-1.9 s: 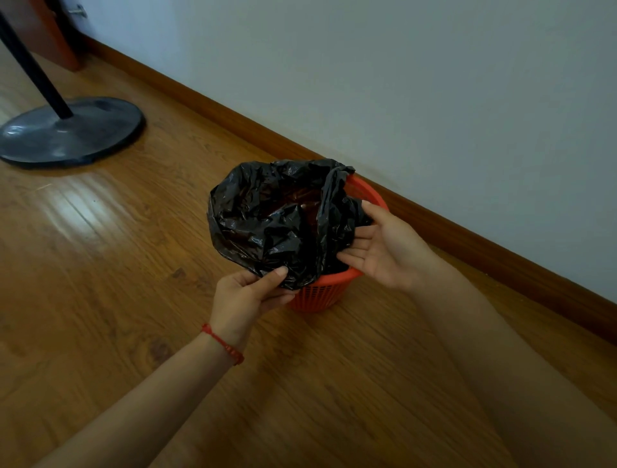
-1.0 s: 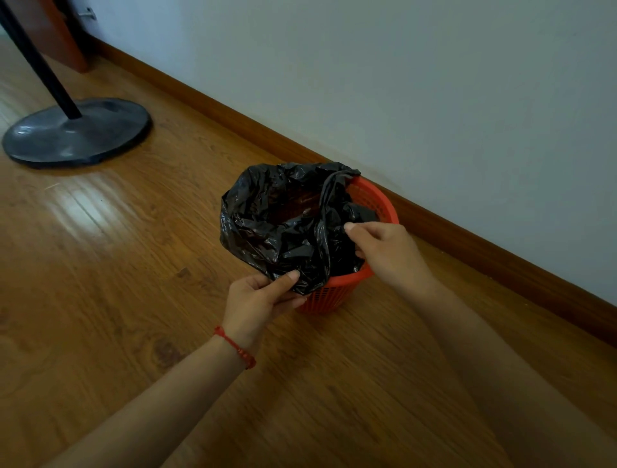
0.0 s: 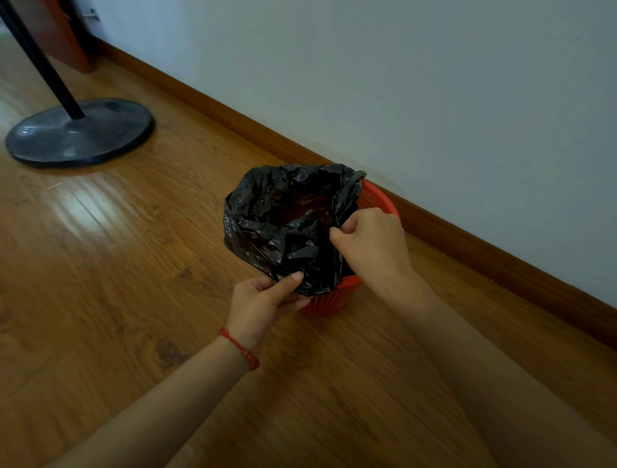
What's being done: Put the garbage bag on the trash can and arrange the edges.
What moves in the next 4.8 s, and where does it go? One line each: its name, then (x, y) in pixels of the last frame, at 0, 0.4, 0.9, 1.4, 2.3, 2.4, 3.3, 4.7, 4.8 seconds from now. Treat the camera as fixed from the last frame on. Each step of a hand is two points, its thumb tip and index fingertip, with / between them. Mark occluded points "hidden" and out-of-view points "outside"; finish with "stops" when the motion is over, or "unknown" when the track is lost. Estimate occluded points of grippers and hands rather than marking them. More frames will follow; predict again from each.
black garbage bag: (293, 228) (307, 219) (304, 222) (300, 226) (301, 225) (301, 224) (300, 226) stops
red plastic trash can: (329, 268) (321, 266) (313, 269) (310, 270) (311, 272) (311, 271) (309, 273) (300, 277) (300, 276)
left hand: (300, 275)/(303, 278) (281, 267)/(286, 266) (264, 265)/(273, 261) (304, 277)/(309, 280) (290, 281)/(296, 282) (288, 279)/(295, 281) (270, 286)/(276, 288) (269, 266)/(276, 277) (279, 274)/(277, 283)
right hand: (331, 222)/(343, 242) (374, 256)/(368, 260) (357, 283)/(356, 288) (344, 289)/(344, 293) (363, 242)/(364, 258) (370, 247)/(364, 261) (362, 288)/(356, 295) (325, 277)/(318, 289) (326, 277)/(319, 293)

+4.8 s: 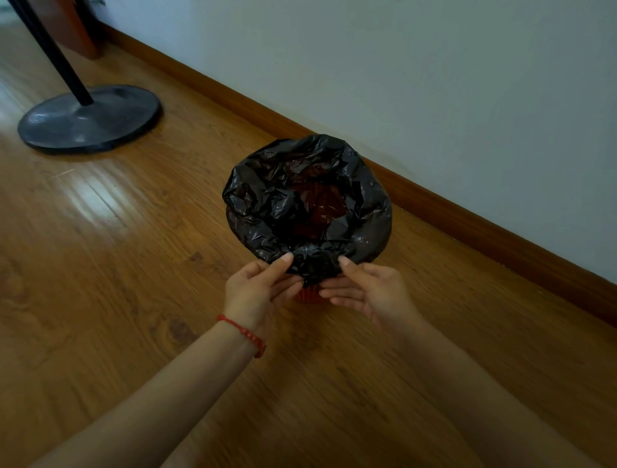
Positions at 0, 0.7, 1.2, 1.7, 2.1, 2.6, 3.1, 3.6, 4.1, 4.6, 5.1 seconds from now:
black garbage bag: (308, 207) (315, 206) (318, 209) (317, 206) (317, 206) (317, 203) (317, 206) (318, 207) (318, 208) (324, 208) (328, 206)
red plastic trash can: (310, 257) (315, 256) (317, 258) (317, 257) (317, 257) (316, 256) (318, 256) (320, 257) (321, 258) stops
left hand: (290, 255)/(288, 264) (288, 250)/(293, 253) (308, 262)/(308, 269) (294, 261)/(301, 255) (291, 261)/(298, 254) (277, 252)/(287, 251) (318, 264)/(319, 274) (310, 266)/(316, 271) (303, 261)/(312, 261) (294, 259)/(302, 260) (289, 250)/(300, 262)
right hand: (337, 257)/(329, 273) (332, 260)/(317, 268) (326, 272)/(318, 284) (336, 278)/(332, 293) (352, 254)/(341, 270) (351, 250)/(340, 256) (342, 260)/(329, 269) (334, 273)/(331, 278) (371, 266)/(359, 283) (353, 241)/(341, 275) (353, 251)/(340, 264)

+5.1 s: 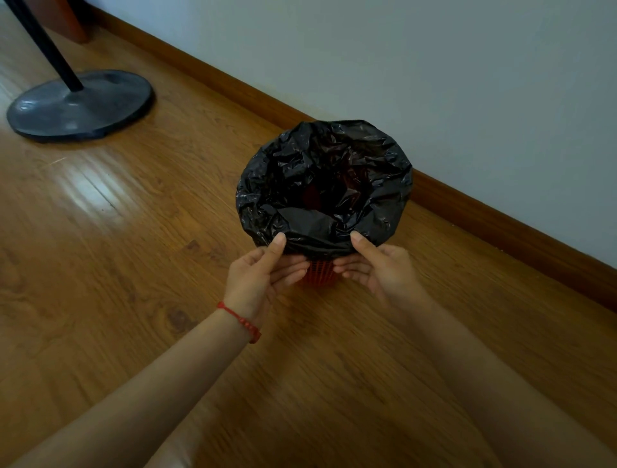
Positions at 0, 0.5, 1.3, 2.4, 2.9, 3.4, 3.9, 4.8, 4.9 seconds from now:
black garbage bag: (324, 189) (324, 192) (326, 194) (336, 197) stops
red plastic trash can: (321, 240) (323, 241) (325, 242) (331, 245) (333, 245) stops
left hand: (285, 235)/(296, 247) (321, 249)/(321, 260) (302, 245)/(307, 249) (308, 241)/(311, 243) (306, 240)/(312, 255) (324, 238)/(326, 244) (321, 241)/(325, 249) (326, 236)/(329, 246) (321, 231)/(323, 241)
right hand: (349, 235)/(337, 248) (335, 248)/(334, 272) (358, 228)/(346, 247) (352, 250)/(342, 259) (355, 257)/(349, 263) (365, 255)/(358, 273) (377, 225)/(365, 248) (359, 237)/(347, 254) (352, 242)/(343, 258)

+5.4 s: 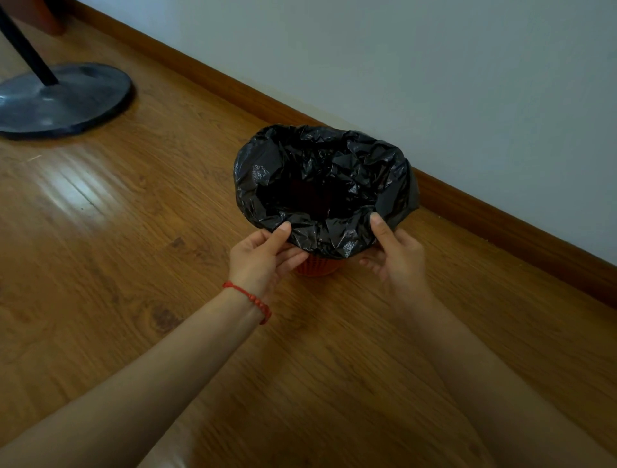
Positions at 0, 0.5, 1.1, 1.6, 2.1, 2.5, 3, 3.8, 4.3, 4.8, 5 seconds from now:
left hand: (290, 224)/(292, 233) (287, 225)/(287, 235) (287, 225)/(291, 234) (287, 224)/(290, 235) (284, 223)/(288, 232) (283, 223)/(287, 231) (280, 224)/(284, 234) (270, 215)/(278, 227) (310, 234)/(313, 242) (297, 238)/(301, 237) (291, 233)/(297, 234)
right hand: (369, 216)/(366, 218) (400, 213)/(398, 211) (412, 210)/(398, 210) (408, 214)/(397, 219) (376, 243)/(370, 232) (379, 244)/(372, 254) (387, 233)/(389, 264) (356, 223)/(348, 226) (342, 231)/(332, 238) (350, 230)/(347, 255) (350, 230)/(342, 242)

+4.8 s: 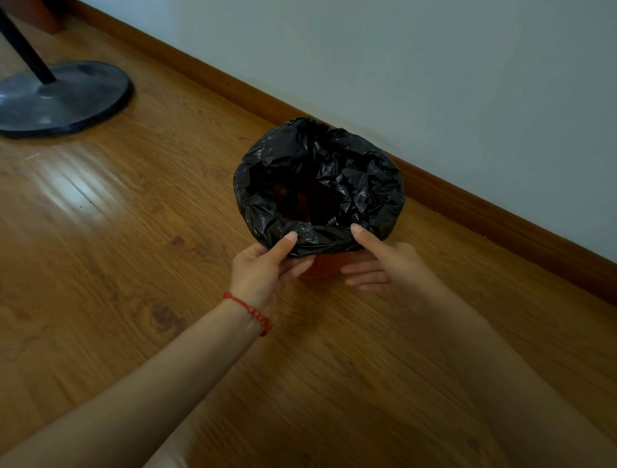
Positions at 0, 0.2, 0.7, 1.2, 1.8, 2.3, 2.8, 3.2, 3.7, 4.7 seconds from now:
left hand: (296, 235)/(300, 234) (290, 230)/(296, 231) (308, 242)/(315, 258) (302, 227)/(304, 235) (309, 228)/(312, 244) (304, 230)/(306, 231) (301, 229)/(304, 230) (300, 229)/(304, 231) (298, 229)/(300, 229) (273, 227)/(294, 252)
right hand: (348, 227)/(345, 252) (349, 227)/(341, 239) (342, 234)/(335, 243) (348, 221)/(342, 251) (348, 228)/(335, 241) (378, 219)/(370, 226) (377, 242)/(383, 249) (363, 253)/(369, 259) (390, 232)/(386, 241) (356, 225)/(351, 226)

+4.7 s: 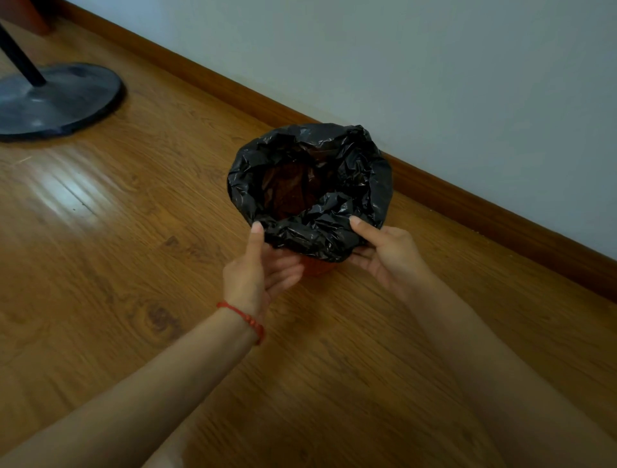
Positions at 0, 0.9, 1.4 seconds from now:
left hand: (264, 225)/(287, 249) (304, 231)/(307, 230) (298, 229)/(305, 230)
right hand: (348, 222)/(343, 223) (339, 222)/(335, 234) (344, 224)/(337, 227)

